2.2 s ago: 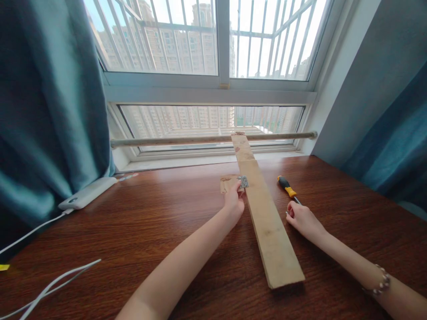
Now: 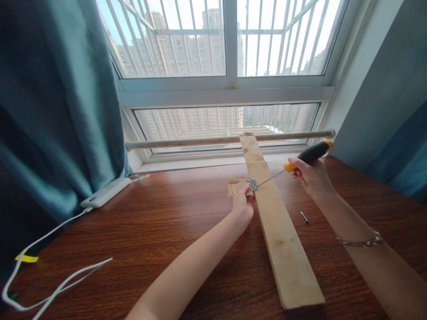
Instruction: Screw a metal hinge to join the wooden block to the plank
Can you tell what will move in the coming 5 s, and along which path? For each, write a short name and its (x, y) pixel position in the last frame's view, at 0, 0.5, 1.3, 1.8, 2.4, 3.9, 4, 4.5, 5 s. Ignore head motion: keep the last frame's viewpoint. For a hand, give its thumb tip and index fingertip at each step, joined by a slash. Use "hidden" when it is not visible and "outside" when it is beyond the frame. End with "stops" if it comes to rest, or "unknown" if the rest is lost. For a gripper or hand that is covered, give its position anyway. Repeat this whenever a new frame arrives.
black and yellow screwdriver: (294, 164) (290, 168) (289, 167) (285, 169) (283, 169) (314, 162) (316, 171) (297, 182) (296, 184)
right hand: (288, 159)/(295, 164) (283, 167)/(284, 164) (280, 166)/(283, 162) (276, 170)/(289, 174) (277, 172)/(282, 170) (308, 150)/(311, 155) (301, 156)/(307, 162) (290, 182)/(295, 182) (289, 184)/(294, 184)

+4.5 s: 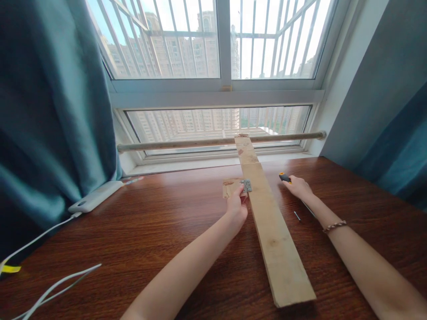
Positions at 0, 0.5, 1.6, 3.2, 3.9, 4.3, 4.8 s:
black and yellow screwdriver: (290, 182) (289, 185) (290, 191) stops
small metal screw: (297, 215) (297, 215) (299, 218) (245, 191) hidden hidden hidden
right hand: (284, 182)/(289, 183) (283, 184)/(288, 185) (304, 217)/(293, 210) (249, 190)/(245, 191) (244, 190)/(245, 194) (242, 190)/(247, 196) (248, 186)/(256, 188)

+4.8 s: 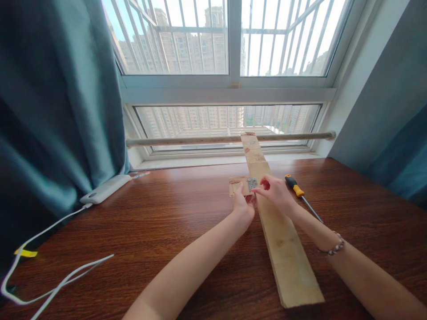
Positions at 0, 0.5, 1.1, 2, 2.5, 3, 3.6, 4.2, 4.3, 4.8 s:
black and yellow screwdriver: (298, 191) (297, 192) (313, 165) (288, 168) (288, 167) (279, 164) (279, 166) stops
right hand: (255, 185)/(262, 187) (290, 188)/(297, 184) (304, 159)/(307, 166) (286, 162)/(287, 164) (279, 167)/(282, 167) (269, 170)/(275, 165) (267, 170)/(270, 165) (264, 171)/(270, 166) (266, 173)/(270, 165) (267, 168)/(273, 172)

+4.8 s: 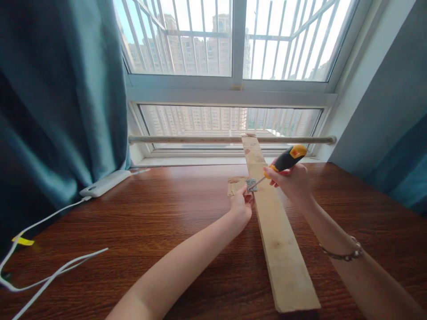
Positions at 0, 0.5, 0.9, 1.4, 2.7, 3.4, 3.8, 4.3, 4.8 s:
black and yellow screwdriver: (275, 168) (277, 166) (277, 165) (276, 165) (283, 164) (286, 166) (288, 168) (285, 168) (277, 173)
right hand: (265, 168)/(271, 172) (266, 165)/(270, 169) (267, 164)/(270, 165) (267, 164)/(272, 167) (272, 162)/(277, 167) unknown

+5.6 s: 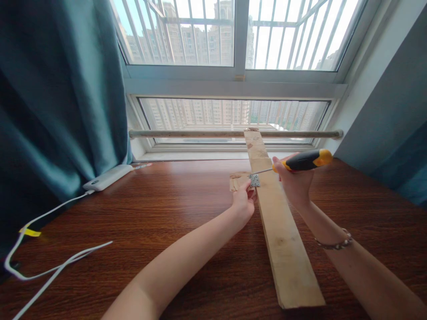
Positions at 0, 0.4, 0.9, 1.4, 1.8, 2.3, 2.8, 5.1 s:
small wooden block: (238, 181) (238, 181) (239, 181) (239, 181) (239, 180) (245, 178) (251, 176) (268, 175)
black and yellow screwdriver: (285, 164) (281, 166) (300, 199) (314, 222) (308, 221) (302, 205) stops

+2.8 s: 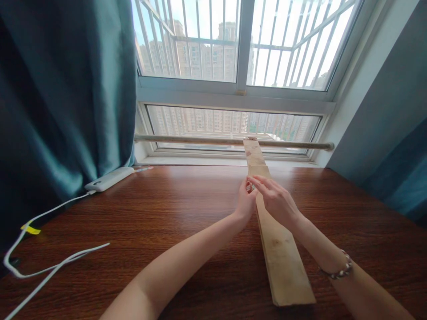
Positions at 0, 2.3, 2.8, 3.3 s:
small wooden block: (249, 181) (265, 181) (266, 181) (259, 174)
left hand: (261, 189)/(254, 176) (271, 198)/(262, 181) (272, 203)/(262, 180) (256, 188)/(252, 183)
right hand: (266, 192)/(249, 179) (275, 180)/(273, 176) (275, 180)/(269, 179) (266, 186)/(255, 183)

